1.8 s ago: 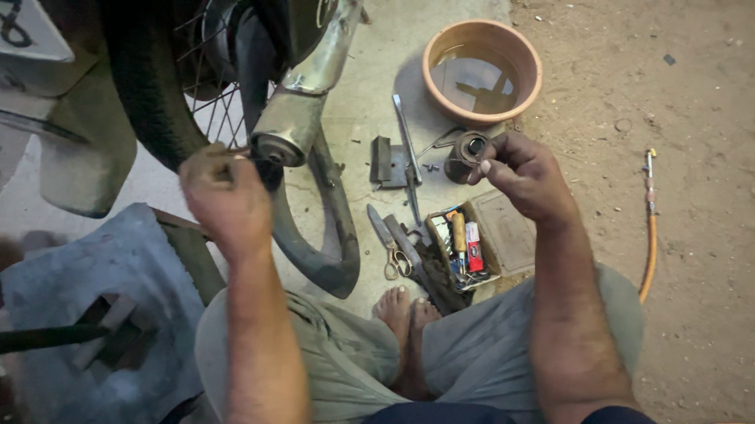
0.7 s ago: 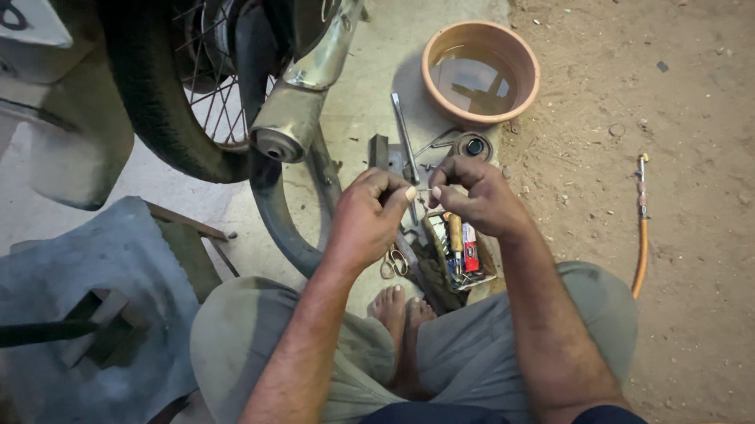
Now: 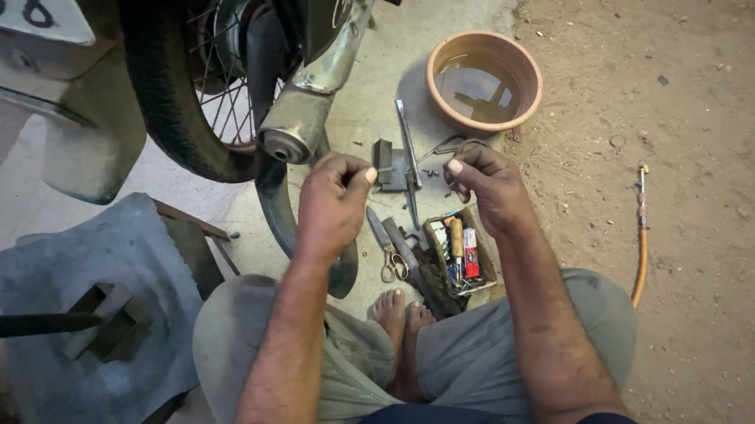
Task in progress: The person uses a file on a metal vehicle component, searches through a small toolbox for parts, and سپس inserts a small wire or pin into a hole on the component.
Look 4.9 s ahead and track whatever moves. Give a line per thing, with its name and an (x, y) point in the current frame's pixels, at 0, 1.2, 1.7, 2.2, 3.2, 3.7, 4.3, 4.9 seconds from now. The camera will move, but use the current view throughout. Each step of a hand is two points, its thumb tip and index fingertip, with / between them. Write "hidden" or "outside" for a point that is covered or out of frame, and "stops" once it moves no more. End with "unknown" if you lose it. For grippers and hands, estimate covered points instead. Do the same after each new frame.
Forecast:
left hand: (369, 175)/(366, 176) (443, 222)/(441, 229) (448, 227)/(451, 236) (401, 240)/(408, 249) (342, 191)/(345, 189) (419, 210)/(416, 209) (435, 239)/(439, 245) (421, 236)/(429, 239)
right hand: (453, 169)/(454, 171) (533, 131)/(529, 126) (594, 136)/(588, 135) (575, 133)/(571, 134) (496, 146)/(492, 141) (439, 156)/(431, 153) (583, 71)/(578, 71) (592, 72)/(587, 72)

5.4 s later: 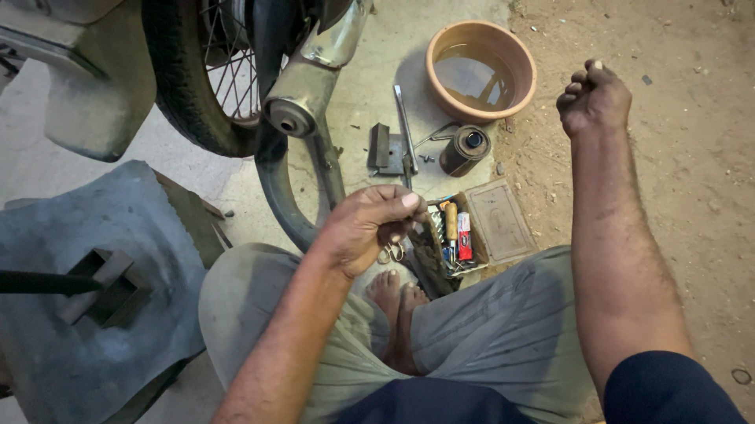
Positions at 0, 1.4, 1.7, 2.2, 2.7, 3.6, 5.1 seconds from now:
gray rubber inner tube: (293, 221) (293, 221) (293, 221) (293, 221) (293, 221) (293, 221) (328, 203)
left hand: (413, 199)/(419, 206) (367, 203)/(368, 204) (385, 208)/(379, 204) (377, 170)/(363, 168) (342, 154)/(326, 135) (318, 156)/(314, 154) (316, 234)/(329, 225)
right hand: (598, 64)/(591, 62) (584, 84)/(578, 85) (580, 106)/(574, 106) (564, 109)/(559, 110) (573, 104)/(568, 105) (559, 104)/(558, 98) (396, 204)/(387, 206)

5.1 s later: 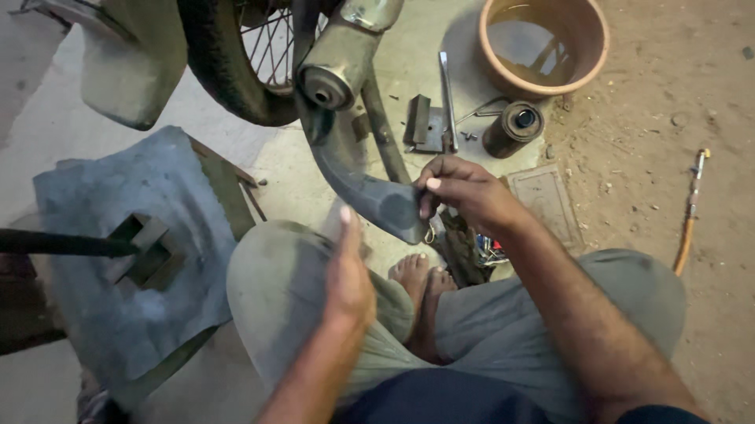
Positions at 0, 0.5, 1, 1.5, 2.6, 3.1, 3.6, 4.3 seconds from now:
gray rubber inner tube: (354, 188) (302, 180) (346, 160) (342, 167) (338, 158) (338, 167) stops
thin metal needle: hidden hidden hidden (425, 222) (411, 209) stops
left hand: (344, 213)/(358, 202) (321, 235)/(358, 234) (392, 222)/(400, 205) (385, 222)/(386, 204) (390, 222)/(394, 212) (373, 204)/(386, 209) (368, 203)/(384, 199) (371, 205)/(388, 199)
right hand: (428, 186)/(419, 188) (417, 209)/(401, 211) (491, 191)/(477, 186) (435, 216)/(427, 208) (419, 214)/(410, 216) (413, 219)/(403, 214) (412, 223)/(404, 218) (413, 223)/(408, 219)

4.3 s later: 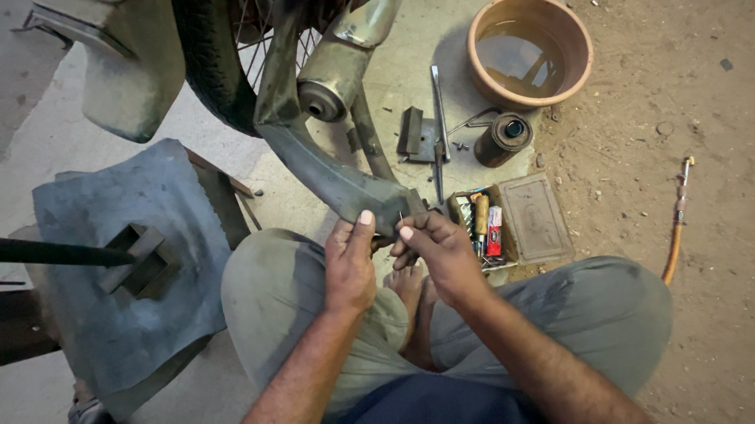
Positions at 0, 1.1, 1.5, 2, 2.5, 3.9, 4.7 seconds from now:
gray rubber inner tube: (330, 181) (333, 182) (334, 180) (340, 180) (347, 176) (325, 182) (324, 180)
left hand: (365, 214)/(381, 207) (376, 219)/(388, 210) (376, 218)/(386, 208) (386, 220)/(394, 205) (394, 223)/(395, 228) (374, 233)/(368, 208) (377, 231)/(371, 199)
right hand: (406, 231)/(401, 227) (410, 224)/(404, 221) (406, 231)/(408, 234) (415, 221)/(420, 217) (413, 211)/(419, 212) (558, 62)/(552, 56) (656, 49)/(659, 37)

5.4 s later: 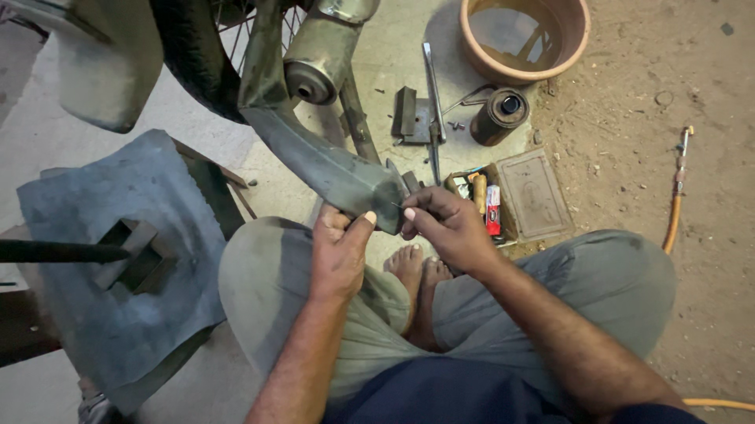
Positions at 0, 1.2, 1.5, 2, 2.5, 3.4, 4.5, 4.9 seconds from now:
left hand: (372, 214)/(367, 189) (376, 220)/(375, 193) (375, 219)/(372, 193) (378, 216)/(374, 194) (382, 214)/(376, 190) (391, 216)/(386, 190) (390, 214)/(382, 192) (382, 213)/(371, 186)
right hand: (412, 213)/(406, 208) (411, 207)/(403, 207) (411, 209)/(403, 207) (412, 209)/(409, 203) (411, 203)/(410, 192) (396, 212)/(393, 201) outside (333, 407)/(315, 391)

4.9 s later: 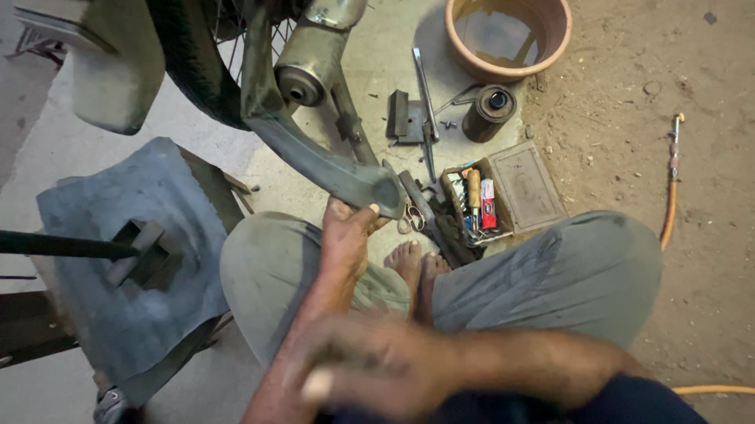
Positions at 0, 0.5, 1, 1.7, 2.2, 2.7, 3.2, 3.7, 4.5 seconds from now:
thin metal needle: hidden (405, 192) (401, 194) (391, 203) (388, 204) (387, 205) (388, 203) (391, 200) (398, 198)
right hand: (333, 379)/(315, 365) (417, 197)/(416, 189) (411, 197)/(410, 189) (395, 211)/(396, 217) (389, 213)/(387, 211) (389, 217)/(387, 213) (389, 218)/(388, 214) (393, 214)/(391, 210) (395, 212)/(398, 214)

